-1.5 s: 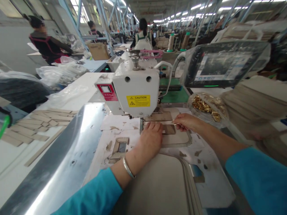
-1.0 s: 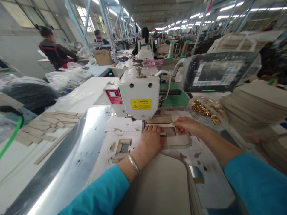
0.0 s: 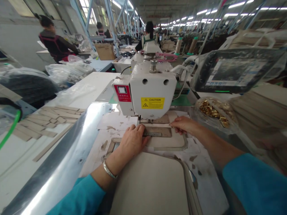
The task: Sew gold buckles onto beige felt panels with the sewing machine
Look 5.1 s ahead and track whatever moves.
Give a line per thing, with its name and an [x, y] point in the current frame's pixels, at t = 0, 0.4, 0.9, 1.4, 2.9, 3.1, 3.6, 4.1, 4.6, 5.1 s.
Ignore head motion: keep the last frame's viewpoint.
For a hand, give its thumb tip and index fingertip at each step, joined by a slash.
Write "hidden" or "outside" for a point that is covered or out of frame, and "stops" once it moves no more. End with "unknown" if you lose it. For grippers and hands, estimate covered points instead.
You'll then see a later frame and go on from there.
beige felt panel: [163, 130] [150, 130] [153, 127] [168, 128] [198, 126] [211, 131] [243, 151] [263, 165] [270, 170] outside
beige strap with gold buckle: [159, 125] [148, 124] [151, 122] [164, 122] [200, 124] [209, 128] [237, 146] [257, 160] [264, 166] outside
beige felt panel: [150, 185] [150, 185] [150, 185] [150, 185] [150, 185] [150, 185] [173, 189] [178, 191] [179, 191] [179, 200]
left hand: [148, 136]/[145, 131] [135, 134]/[133, 129] [138, 133]/[136, 128] [148, 137]/[148, 129] [169, 160]/[171, 160] [171, 161]/[171, 164] [172, 162]/[173, 165] [171, 160]/[169, 162] [171, 160]/[170, 162] [170, 160]/[172, 164]
right hand: [171, 125]/[173, 127] [158, 126]/[161, 127] [160, 122]/[162, 124] [175, 123]/[177, 124] [215, 122]/[217, 123] [227, 127]/[229, 128] [271, 143]/[271, 139] outside outside outside/[267, 159]

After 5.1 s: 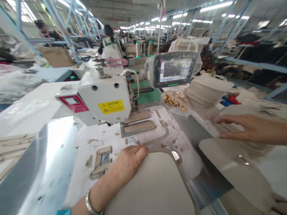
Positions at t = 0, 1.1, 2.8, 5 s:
beige felt panel: [155, 185] [148, 127] [144, 125] [144, 125]
left hand: [143, 154]/[145, 157] [150, 162]/[143, 145] [147, 156]/[144, 142] [133, 157]/[135, 158]
right hand: [213, 140]/[204, 127] [151, 116]/[151, 114] unknown

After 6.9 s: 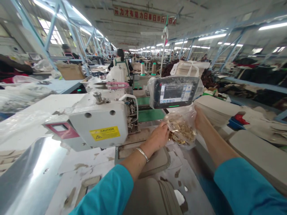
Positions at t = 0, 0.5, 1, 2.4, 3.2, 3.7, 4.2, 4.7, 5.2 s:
clear bag of gold buckles: [181, 129] [179, 130] [178, 133] hidden [174, 131] stops
narrow beige strap: hidden hidden hidden outside [76, 190] [139, 170] [145, 167] [152, 170] [146, 147]
gold buckle: hidden hidden hidden hidden [165, 129] [144, 163] [147, 167] [157, 168] [154, 146]
left hand: [169, 131]/[171, 130] [170, 130]/[174, 127] [170, 147]/[174, 143] outside unknown

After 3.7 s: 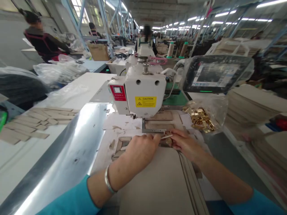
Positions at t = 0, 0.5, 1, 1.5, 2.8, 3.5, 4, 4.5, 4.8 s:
narrow beige strap: [164, 137] [168, 137] [175, 140] [168, 124] stops
gold buckle: [169, 134] [170, 138] [180, 140] [177, 124] [175, 124] [173, 123] [176, 119] [176, 123] [176, 123]
left hand: [151, 143]/[153, 144] [163, 139]/[163, 139] [169, 149]/[177, 139] [167, 136]/[166, 124] [164, 135]/[161, 123] stops
right hand: [168, 135]/[167, 135] [171, 140]/[167, 140] [177, 139]/[180, 145] [172, 123]/[176, 125] [167, 124]/[176, 125] [171, 123]/[174, 124] [172, 122]/[175, 122] stops

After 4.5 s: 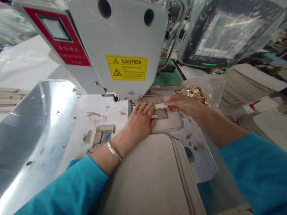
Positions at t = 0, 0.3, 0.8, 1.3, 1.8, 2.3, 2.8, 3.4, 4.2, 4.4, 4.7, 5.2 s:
beige felt panel: [162, 115] [162, 115] [162, 115] [162, 115] [160, 114] [160, 114] [158, 114] [153, 114] [128, 114] [132, 111] [143, 111] [159, 111]
narrow beige strap: [158, 106] [159, 107] [158, 107] [147, 108] [152, 107] [153, 108] [151, 107] [146, 107] [120, 106] [124, 104] [137, 105] [151, 104]
gold buckle: [170, 106] [170, 106] [168, 107] [167, 108] [168, 107] [168, 107] [167, 107] [163, 107] [137, 106] [141, 105] [152, 104] [166, 104]
left hand: [155, 119]/[155, 107] [155, 119]/[155, 107] [155, 119]/[155, 107] [162, 117]/[164, 109] [142, 121]/[143, 110] [145, 121]/[143, 112] [139, 120]/[137, 116] [132, 120]/[130, 117] [105, 120]/[100, 118] [110, 118]/[106, 115] [119, 119]/[119, 114] [134, 121]/[135, 117]
right hand: [164, 105]/[169, 103] [166, 105]/[169, 103] [163, 108]/[168, 106] [164, 107]/[168, 108] [164, 106]/[168, 108] [165, 108]/[168, 109] [165, 107]/[168, 109] [161, 107]/[162, 109] [136, 108]/[137, 109] [140, 105]/[141, 107] [151, 105]/[151, 106] [164, 105]/[166, 105]

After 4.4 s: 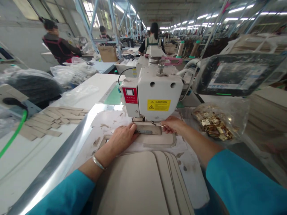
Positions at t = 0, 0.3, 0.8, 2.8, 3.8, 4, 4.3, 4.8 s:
beige felt panel: [153, 129] [163, 130] [178, 131] hidden hidden hidden hidden hidden
beige felt panel: [132, 184] [132, 184] [132, 184] [161, 199] [178, 133] [179, 133] [175, 133] [174, 133]
narrow beige strap: [148, 123] [158, 124] [171, 124] hidden hidden hidden hidden hidden
gold buckle: [161, 124] [172, 125] [185, 125] hidden hidden hidden hidden hidden
left hand: [137, 133]/[135, 131] [144, 135]/[145, 131] [156, 138]/[157, 135] [162, 169]/[166, 171] [175, 173]/[169, 151] [174, 171]/[167, 150] [172, 169]/[169, 150] [174, 166]/[171, 149]
right hand: [161, 125]/[161, 126] [170, 125]/[170, 127] [183, 126]/[184, 126] unknown

